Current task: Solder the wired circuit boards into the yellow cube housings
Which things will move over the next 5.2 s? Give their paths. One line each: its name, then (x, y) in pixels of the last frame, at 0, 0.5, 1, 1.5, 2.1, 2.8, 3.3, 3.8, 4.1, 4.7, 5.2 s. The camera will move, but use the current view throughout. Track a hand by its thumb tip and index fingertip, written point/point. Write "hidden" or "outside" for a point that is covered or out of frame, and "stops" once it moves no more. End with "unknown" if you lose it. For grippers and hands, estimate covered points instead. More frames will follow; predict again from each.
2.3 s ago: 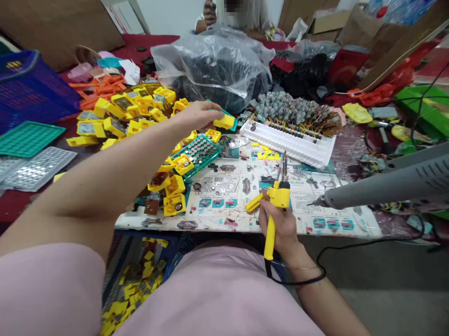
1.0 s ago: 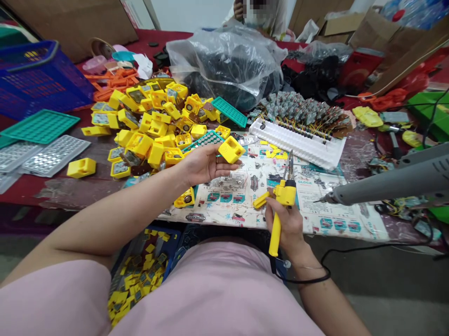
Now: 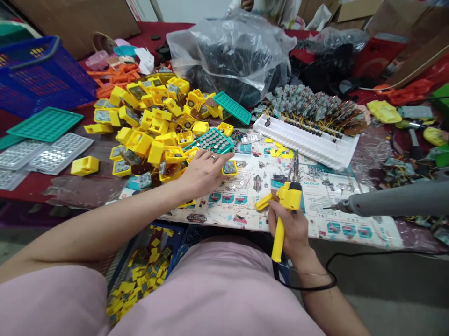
yellow soldering gun: (286, 209) (287, 210) (288, 209) (288, 209) (288, 209) (259, 191) (262, 189) (248, 196) (264, 187) (252, 195) (253, 185)
yellow cube housing: (225, 129) (227, 120) (230, 108) (238, 154) (234, 173) (231, 192) (230, 209) (230, 208) (231, 202) (232, 203) (231, 199)
brown wired circuit board with speaker: hidden hidden (235, 138) (228, 175) (223, 195) hidden hidden (219, 207) (225, 206) (230, 207) (233, 200)
left hand: (226, 178)/(231, 158) (232, 135)/(230, 126) (225, 106)/(234, 101) (234, 152)/(247, 143) (230, 176)/(243, 152) (219, 208)/(219, 192) (206, 200)/(222, 197) (212, 203)/(219, 203) (215, 208)/(224, 202) (222, 202)/(226, 200) (218, 195)/(227, 188)
right hand: (272, 208)/(267, 202) (273, 209)/(269, 201) (273, 208)/(269, 201) (273, 208)/(270, 202) (274, 207)/(268, 199) (234, 204)/(241, 191) (248, 212)/(245, 196) (226, 218)/(228, 198) (239, 213)/(241, 192) (230, 214)/(228, 197) (232, 209)/(235, 187)

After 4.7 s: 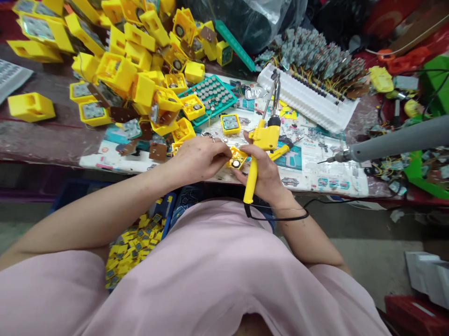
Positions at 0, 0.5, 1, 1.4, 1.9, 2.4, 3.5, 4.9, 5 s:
yellow soldering gun: (262, 147) (261, 139) (276, 167) (294, 198) (277, 196) (272, 198) (268, 188) (277, 170) (276, 169)
left hand: (227, 157)/(228, 157) (222, 150)/(229, 145) (235, 151)/(232, 150) (235, 152)/(233, 150) (236, 152)/(233, 152) (233, 154)/(233, 155) (222, 156)/(219, 157) stops

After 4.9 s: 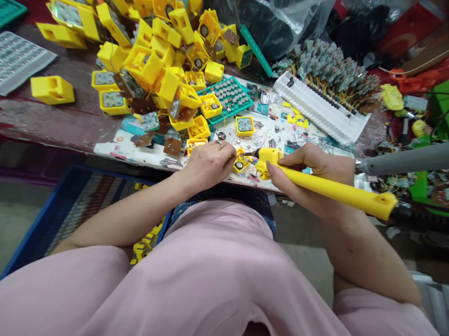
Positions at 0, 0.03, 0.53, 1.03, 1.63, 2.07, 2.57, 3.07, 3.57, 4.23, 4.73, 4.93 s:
yellow soldering gun: (295, 175) (294, 174) (296, 167) (327, 172) (325, 199) (308, 189) (309, 183) (286, 169) (271, 159) (282, 161) (283, 164) (295, 161)
yellow cube housing: (240, 162) (240, 162) (242, 162) (242, 163) (245, 165) (245, 164) (245, 165) (248, 162) (251, 165) (247, 163) stops
brown wired circuit board with speaker: hidden hidden hidden hidden hidden hidden hidden hidden (248, 167) (247, 119) hidden hidden
left hand: (232, 156)/(230, 157) (232, 156)/(230, 157) (234, 157)/(230, 158) (237, 166)/(235, 160) (244, 159)/(240, 159) (241, 159)/(236, 161) (240, 161)/(235, 165) (242, 159)/(238, 162) (244, 161)/(243, 165) (271, 106)/(252, 104) (418, 71)/(389, 76) (286, 92)/(278, 94)
right hand: (270, 165)/(282, 173) (269, 165)/(281, 172) (264, 159)/(280, 165) (296, 167)/(311, 140) (299, 195)/(315, 176) (285, 187)/(292, 186) (286, 187)/(295, 184) unknown

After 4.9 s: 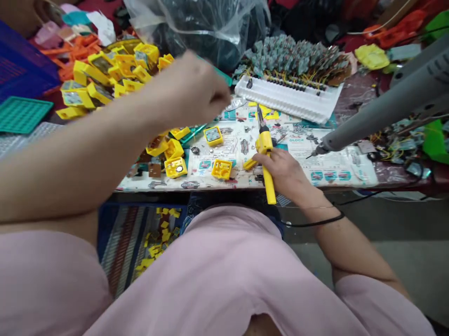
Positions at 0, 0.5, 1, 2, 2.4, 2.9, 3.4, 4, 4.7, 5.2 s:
yellow soldering gun: (266, 155) (280, 121) (263, 145) (273, 140) (258, 153) (257, 148) (262, 157) (276, 160) (243, 158) (266, 148)
yellow cube housing: (222, 169) (223, 170) (223, 171) (212, 160) (215, 162) (219, 165) (209, 179) (211, 176) (217, 170) (215, 169)
yellow-handled screwdriver: (250, 163) (263, 142) (237, 153) (242, 153) (229, 169) (233, 164) (246, 166) (250, 155) (259, 149) (251, 150)
left hand: (220, 100)/(222, 102) (224, 179)/(222, 159) (227, 179)/(223, 161) (205, 155)/(223, 155) (211, 154)/(222, 159) (211, 157)/(218, 157) (217, 186)/(221, 167) (212, 181)/(217, 165) (216, 175)/(223, 163) (209, 151)/(213, 150)
right hand: (265, 162)/(253, 157) (264, 144)/(252, 129) (235, 161)/(248, 142) (240, 163)/(258, 147) (232, 179)/(233, 167) (234, 171)/(234, 162) (264, 162)/(249, 159) (263, 169)/(257, 163) (243, 169)/(228, 160) (257, 159)/(249, 150)

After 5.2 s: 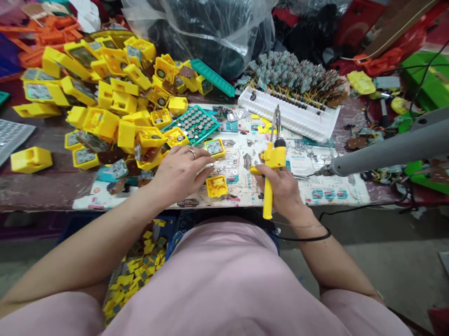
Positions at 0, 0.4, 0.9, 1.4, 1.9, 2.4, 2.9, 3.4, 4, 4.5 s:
yellow soldering gun: (272, 166) (291, 164) (293, 165) (283, 155) (259, 165) (263, 167) (261, 168) (248, 173) (242, 178) (253, 173)
yellow cube housing: (217, 187) (217, 187) (217, 187) (217, 187) (217, 187) (221, 189) (221, 188) (225, 190) stops
yellow-handled screwdriver: (258, 170) (269, 166) (271, 165) (278, 175) stops
small metal contact: hidden hidden (251, 135) (256, 161) (235, 176) (237, 180) (233, 185) hidden hidden hidden
left hand: (212, 167)/(214, 164) (228, 156)/(229, 160) (249, 137)/(249, 141) (258, 161)/(254, 162) (231, 177)/(240, 179) (220, 195)/(226, 170) (216, 178)/(230, 182) (221, 181)/(231, 183) (228, 181)/(228, 183) (224, 185)/(227, 185)
right hand: (261, 176)/(254, 168) (281, 175)/(272, 166) (278, 174)/(275, 164) (257, 167)/(261, 153) (239, 179)/(238, 165) (242, 182)/(247, 164) (235, 185)/(239, 165) (236, 183)/(227, 170) (234, 188)/(220, 176) (234, 182)/(231, 168)

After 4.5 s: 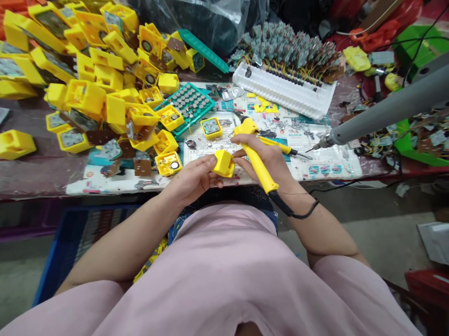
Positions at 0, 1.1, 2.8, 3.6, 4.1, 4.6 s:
yellow soldering gun: (252, 147) (271, 168) (279, 151) (255, 151) (257, 146) (303, 184)
yellow cube housing: (224, 164) (230, 177) (225, 164) stops
wired circuit board: hidden hidden (202, 31) (206, 156) (205, 158) (207, 161)
left hand: (224, 159)/(226, 161) (237, 189)/(238, 173) outside (213, 160)/(216, 161) (211, 161)/(212, 163) (211, 165)/(212, 167)
right hand: (233, 158)/(230, 143) (245, 173)/(257, 169) (257, 158)/(260, 148) (223, 184)/(234, 153) (236, 168)/(238, 153) (283, 187)/(298, 162)

